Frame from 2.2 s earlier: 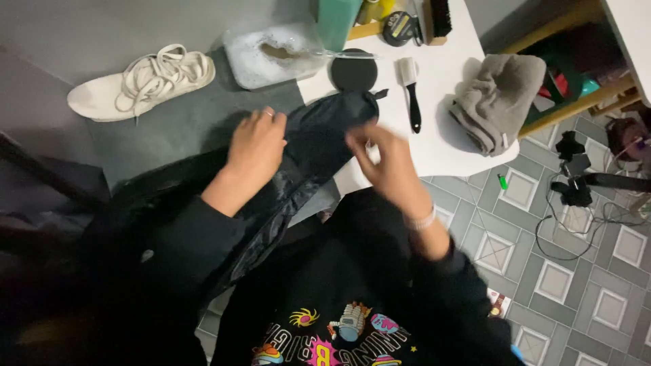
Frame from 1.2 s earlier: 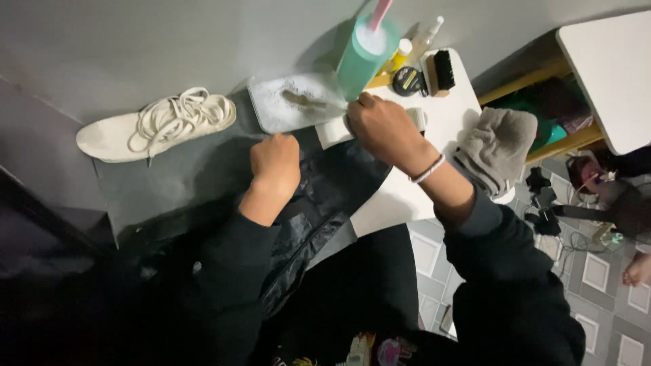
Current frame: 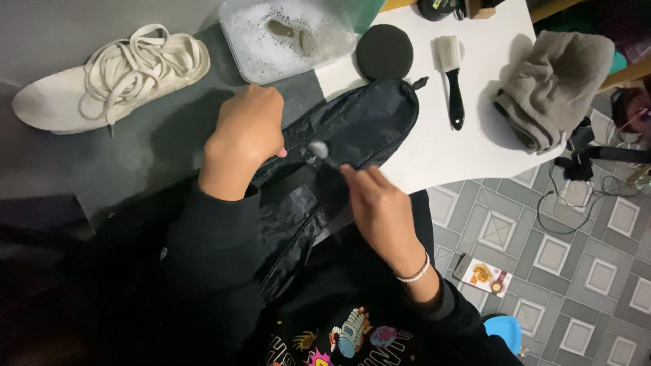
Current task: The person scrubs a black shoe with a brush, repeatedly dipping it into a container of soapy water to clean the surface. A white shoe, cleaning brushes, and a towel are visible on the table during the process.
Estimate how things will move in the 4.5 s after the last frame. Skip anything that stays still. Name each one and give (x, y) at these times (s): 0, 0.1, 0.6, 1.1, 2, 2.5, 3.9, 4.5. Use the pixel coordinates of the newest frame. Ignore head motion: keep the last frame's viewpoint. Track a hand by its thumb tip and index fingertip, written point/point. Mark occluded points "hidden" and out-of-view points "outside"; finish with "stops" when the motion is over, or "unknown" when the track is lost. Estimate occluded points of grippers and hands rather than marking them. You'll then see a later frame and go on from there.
clear toothbrush: (340, 166) (338, 162) (326, 169) (346, 159) (349, 186) (363, 186) (341, 44) (362, 196)
left hand: (283, 153)/(264, 133) (282, 153)/(263, 131) (283, 153)/(263, 130) (281, 152)/(264, 128) (281, 143)/(272, 141) (278, 142)/(269, 143) (273, 149)/(266, 143) (287, 142)/(270, 149)
right hand: (351, 182)/(342, 176) (349, 177)/(343, 174) (337, 182)/(331, 183) (356, 170)/(349, 173) (359, 197)/(356, 202) (376, 202)/(376, 208) (351, 47)/(351, 46) (367, 208)/(362, 206)

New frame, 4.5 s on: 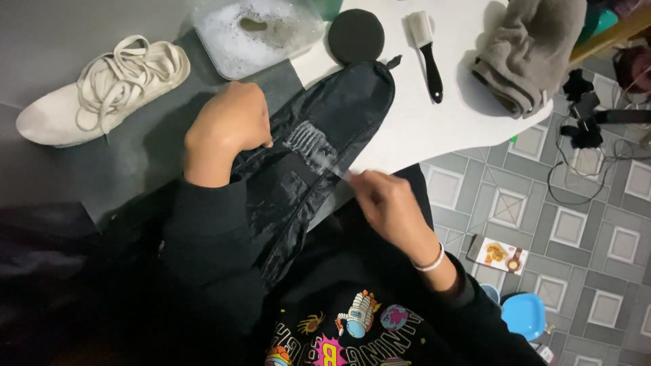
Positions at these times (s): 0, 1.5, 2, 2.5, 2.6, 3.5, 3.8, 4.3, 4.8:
clear toothbrush: (344, 175) (343, 166) (345, 140) (325, 149) (344, 125) (321, 144) (326, 143) (329, 139) (319, 154)
right hand: (352, 188)/(348, 186) (354, 170)/(349, 176) (357, 150)/(353, 156) (336, 154)/(334, 158) (350, 140)/(348, 142) (328, 156)/(325, 158) (335, 153)/(333, 155) (336, 153)/(334, 156) (337, 165)/(334, 172)

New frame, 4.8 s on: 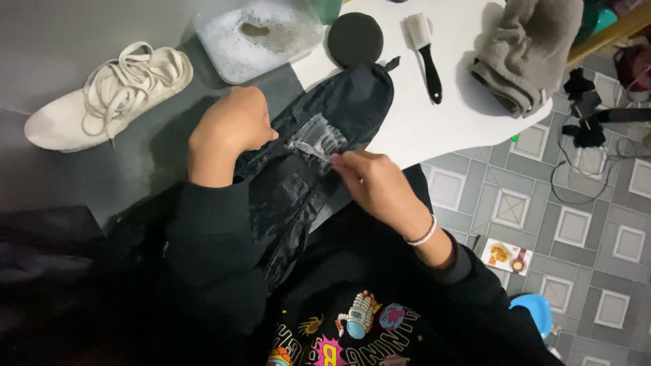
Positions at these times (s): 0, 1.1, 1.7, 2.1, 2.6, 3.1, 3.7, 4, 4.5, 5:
clear toothbrush: (321, 155) (359, 167) (338, 156) (320, 142) (314, 149) (287, 42) (316, 62) (350, 134) (350, 118) (369, 135)
left hand: (270, 131)/(261, 138) (270, 132)/(260, 141) (270, 132)/(261, 139) (270, 132)/(258, 140) (270, 131)/(260, 139) (265, 133)/(250, 129) (276, 136)/(251, 140) (268, 128)/(257, 140) stops
right hand: (339, 166)/(336, 172) (372, 182)/(370, 187) (342, 167)/(347, 175) (333, 149)/(337, 155) (326, 155)/(329, 154) (296, 46)/(287, 38) (329, 74)/(336, 77) (357, 148)/(360, 149) (363, 129)/(360, 133) (384, 145)/(381, 146)

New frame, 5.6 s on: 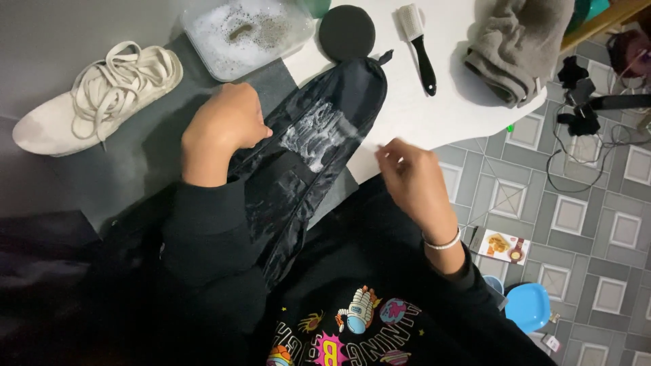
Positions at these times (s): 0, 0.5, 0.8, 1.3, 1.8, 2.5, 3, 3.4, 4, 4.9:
clear toothbrush: (370, 144) (351, 164) (354, 164) (349, 166) (345, 160) (342, 131) (322, 147) (321, 139) (331, 134) (346, 121)
right hand: (381, 155)/(379, 159) (367, 175)/(366, 177) (366, 178)/(363, 175) (361, 180)/(361, 180) (350, 174)/(349, 169) (351, 144)/(350, 150) (326, 159)/(329, 159) (327, 151)/(329, 152) (338, 145)/(340, 142) (359, 131)/(361, 133)

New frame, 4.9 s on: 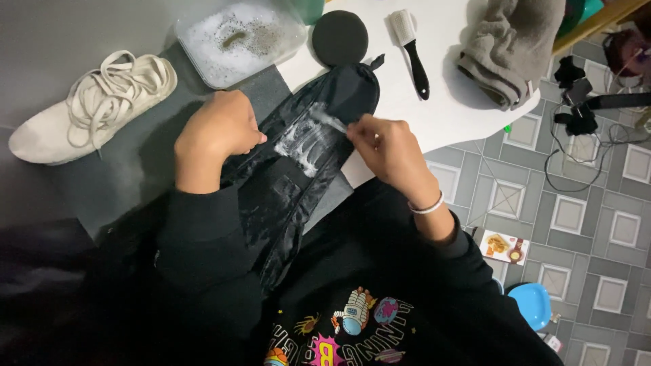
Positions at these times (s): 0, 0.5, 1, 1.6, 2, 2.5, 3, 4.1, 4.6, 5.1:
clear toothbrush: (340, 126) (342, 161) (363, 153) (350, 159) (323, 162) (328, 140) (306, 156) (311, 148) (315, 159) (317, 159)
right hand: (353, 135)/(355, 137) (358, 172)/(359, 170) (373, 166)/(374, 166) (354, 172)/(353, 164) (334, 168)/(335, 171) (335, 156)/(340, 157) (318, 164)/(321, 164) (322, 157)/(326, 164) (321, 171)/(323, 168) (326, 169)/(330, 170)

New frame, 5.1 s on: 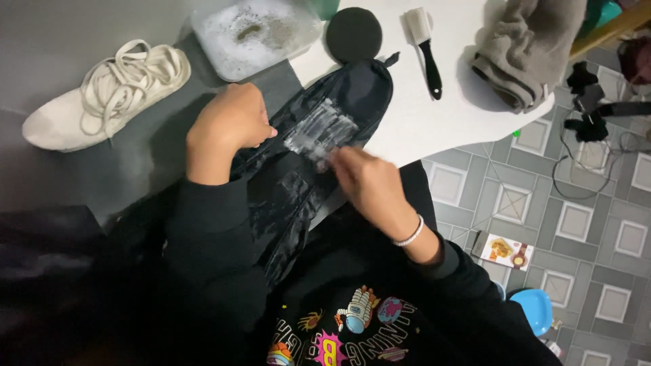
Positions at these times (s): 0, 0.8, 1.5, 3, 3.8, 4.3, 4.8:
clear toothbrush: (327, 156) (364, 150) (371, 152) (293, 28) (366, 114) (364, 112) (357, 117)
right hand: (335, 165)/(340, 167) (366, 159)/(364, 157) (378, 165)/(376, 160) (320, 31)/(317, 39) (378, 126)/(374, 122) (374, 120)/(374, 120) (369, 122)/(366, 123)

